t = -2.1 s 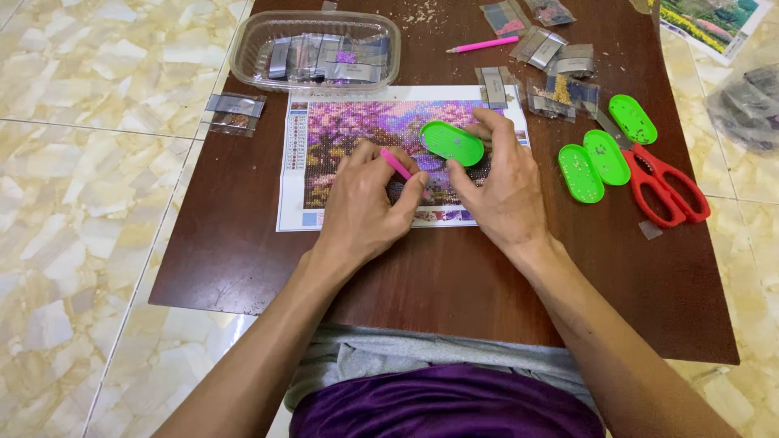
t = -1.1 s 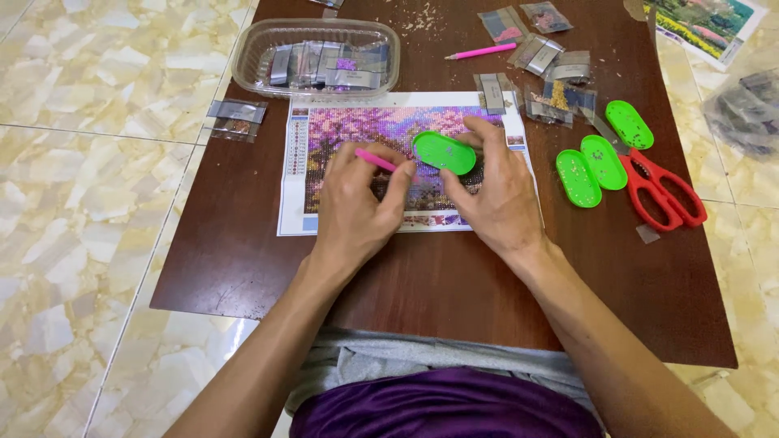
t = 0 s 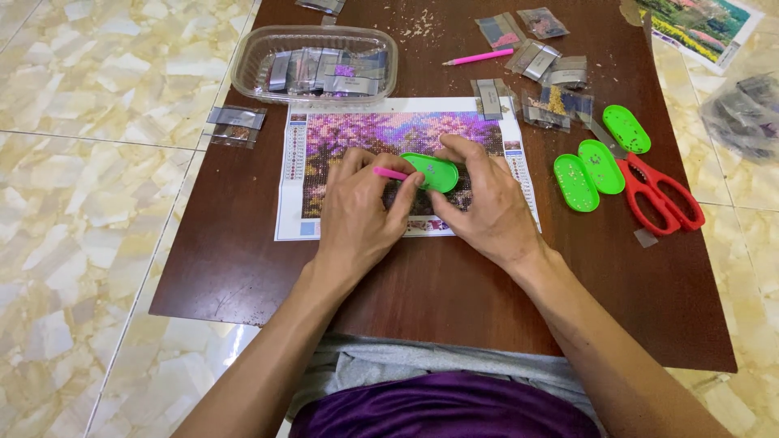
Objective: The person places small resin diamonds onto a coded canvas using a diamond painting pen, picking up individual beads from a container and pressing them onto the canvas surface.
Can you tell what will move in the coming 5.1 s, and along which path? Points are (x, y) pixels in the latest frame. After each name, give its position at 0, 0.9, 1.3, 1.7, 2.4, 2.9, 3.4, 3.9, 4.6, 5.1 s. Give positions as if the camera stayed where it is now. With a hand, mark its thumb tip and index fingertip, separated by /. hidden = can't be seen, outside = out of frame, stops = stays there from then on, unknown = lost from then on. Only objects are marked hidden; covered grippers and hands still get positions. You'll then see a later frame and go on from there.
pink diamond painting pen: (399, 175) (384, 169) (395, 175) (399, 178) (405, 184) (401, 179) (398, 176) (353, 153) (345, 153) (347, 153)
green oval bead tray: (430, 172) (430, 168) (447, 156) (446, 156) (446, 155) (447, 155) (446, 156) (440, 161) stops
left hand: (418, 176)/(411, 174) (404, 169)/(398, 172) (418, 176)/(411, 181) (419, 181)/(410, 185) (424, 187)/(414, 187) (420, 186)/(412, 185) (416, 179)/(408, 183) (361, 145)/(363, 153) stops
right hand: (436, 192)/(442, 136) (436, 187)/(446, 132) (447, 175)/(468, 122) (447, 178)/(468, 124) (447, 177)/(468, 122) (447, 177)/(467, 125) (448, 178)/(467, 124) (440, 180)/(456, 125) stops

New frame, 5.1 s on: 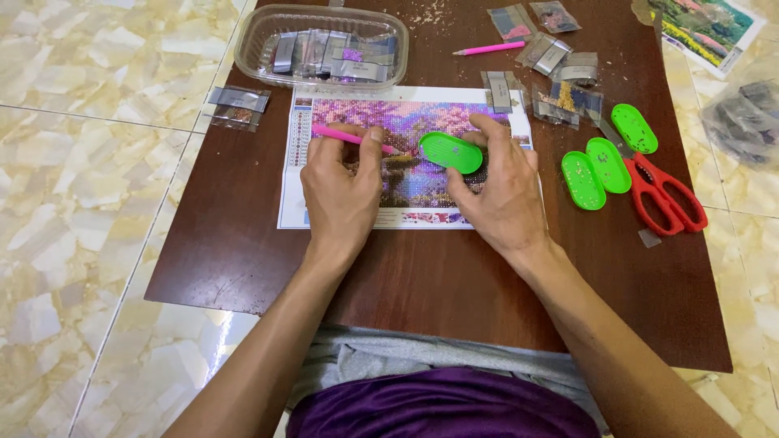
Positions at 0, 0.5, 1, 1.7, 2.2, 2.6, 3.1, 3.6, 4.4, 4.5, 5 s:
pink diamond painting pen: (358, 140) (359, 140) (359, 141) (315, 135) (316, 135) stops
left hand: (370, 131)/(371, 139) (369, 132)/(372, 138) (372, 131)/(373, 139) (329, 123)/(329, 133) (331, 121)/(331, 131) stops
right hand: (452, 174)/(471, 117) (452, 172)/(471, 117) (453, 172)/(471, 118) (453, 171)/(471, 117) (452, 171)/(470, 118) (451, 172)/(469, 118) (453, 171)/(471, 119) (452, 171)/(472, 118) (450, 171)/(467, 118) (450, 171)/(467, 119) (459, 160)/(479, 105)

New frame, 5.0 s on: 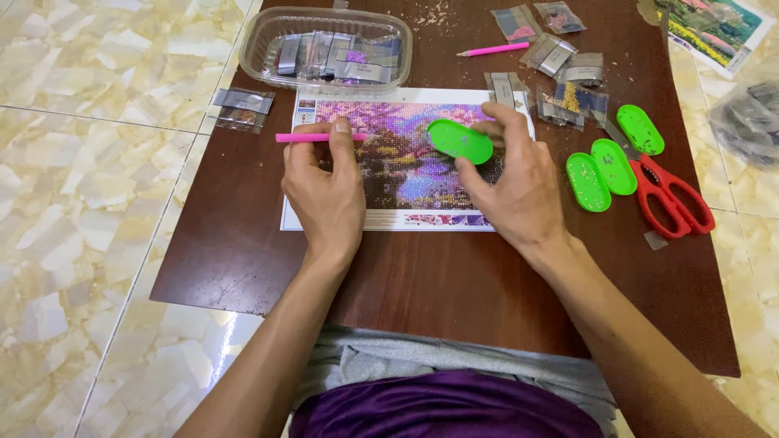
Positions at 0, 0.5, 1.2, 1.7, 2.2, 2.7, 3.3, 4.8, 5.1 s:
pink diamond painting pen: (325, 136) (376, 117) (393, 141) (410, 150) (409, 149) (382, 137) (383, 139) (347, 132) (370, 136)
green oval bead tray: (460, 141) (435, 156) (433, 163) (433, 164) (433, 163) (443, 153) (443, 154) (435, 156) (434, 157)
left hand: (339, 125)/(337, 133) (395, 107)/(395, 115) (407, 137)/(408, 146) (430, 149)/(422, 153) (429, 145)/(422, 153) (393, 128)/(393, 144) (393, 132)/(394, 147) (352, 125)/(362, 141) (379, 132)/(383, 146)
right hand: (462, 162)/(483, 107) (437, 178)/(451, 124) (435, 183)/(446, 125) (438, 185)/(446, 125) (439, 185)/(447, 125) (445, 171)/(462, 119) (443, 171)/(462, 117) (438, 175)/(452, 125) (436, 176)/(452, 125)

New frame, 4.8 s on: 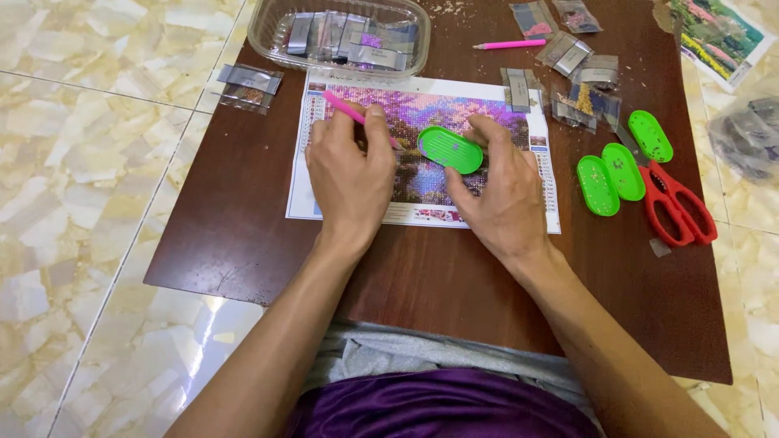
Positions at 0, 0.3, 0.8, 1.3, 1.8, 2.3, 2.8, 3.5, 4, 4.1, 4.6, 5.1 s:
pink diamond painting pen: (363, 119) (385, 125) (385, 126) (385, 126) (318, 109) (301, 122) (380, 131) (383, 136) stops
left hand: (370, 112)/(377, 130) (395, 122)/(397, 136) (394, 121)/(398, 134) (399, 128)/(389, 136) (334, 100)/(344, 116) (321, 109)/(326, 124) (400, 128)/(396, 137) (398, 130)/(393, 142) (401, 133)/(393, 141) (401, 134)/(393, 143) (397, 127)/(397, 144) (389, 131)/(389, 146)

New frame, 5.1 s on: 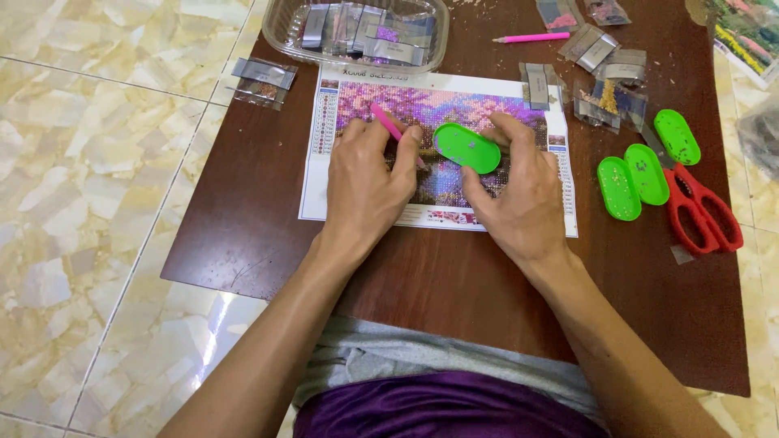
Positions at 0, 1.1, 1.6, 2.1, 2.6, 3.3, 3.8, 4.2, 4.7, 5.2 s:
pink diamond painting pen: (397, 135) (406, 136) (365, 105) (368, 100) (391, 112) (440, 153) (438, 151) (429, 143) (419, 120) (420, 126)
green oval bead tray: (466, 147) (465, 146) (477, 139) (499, 137) (486, 141) (470, 163) (470, 162) (467, 161) (481, 147) (482, 146)
left hand: (410, 127)/(408, 142) (426, 131)/(420, 141) (384, 93)/(384, 104) (388, 84)/(388, 104) (417, 102)/(415, 113) (461, 154)/(449, 156) (460, 154)/(450, 157) (454, 141)/(448, 151) (434, 109)/(432, 126) (435, 122)/(429, 138)
right hand: (469, 170)/(494, 114) (468, 170)/(492, 114) (478, 165)/(510, 110) (500, 167)/(542, 108) (483, 168)/(526, 112) (470, 182)/(490, 123) (470, 182)/(489, 123) (466, 181)/(486, 121) (479, 168)/(510, 111) (481, 167)/(510, 111)

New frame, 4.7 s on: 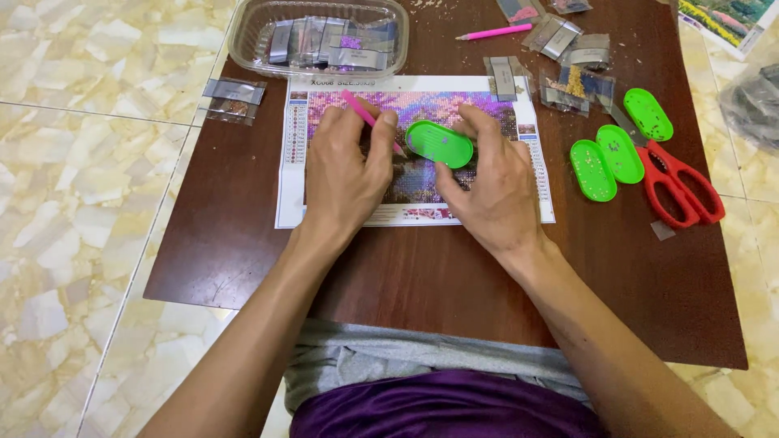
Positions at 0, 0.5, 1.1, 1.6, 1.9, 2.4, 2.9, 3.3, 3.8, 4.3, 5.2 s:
pink diamond painting pen: (374, 123) (378, 129) (381, 129) (381, 129) (380, 129) (380, 128) (381, 129) (362, 121) (363, 121) (330, 103) (344, 121)
green oval bead tray: (439, 144) (441, 143) (440, 143) (440, 143) (441, 143) (439, 143) (438, 144) (442, 142) (462, 133) (466, 142) (446, 148)
diamond painting canvas: (413, 148) (413, 148) (413, 148) (413, 148) (413, 148) (413, 148) (413, 148) (413, 148) (413, 148) (402, 151) (398, 154)
left hand: (385, 111)/(390, 128) (391, 123)/(390, 139) (395, 128)/(392, 142) (394, 127)/(391, 140) (393, 123)/(394, 137) (394, 125)/(393, 139) (397, 128)/(394, 140) (373, 112)/(380, 124) (374, 112)/(380, 122) (344, 92)/(354, 113) (353, 106)/(361, 119)
right hand: (441, 164)/(461, 106) (444, 164)/(462, 106) (442, 164)/(463, 106) (443, 165)/(462, 105) (443, 164)/(462, 106) (442, 164)/(461, 105) (442, 168)/(459, 106) (443, 165)/(462, 104) (457, 158)/(484, 99) (465, 170)/(488, 111) (449, 169)/(462, 118)

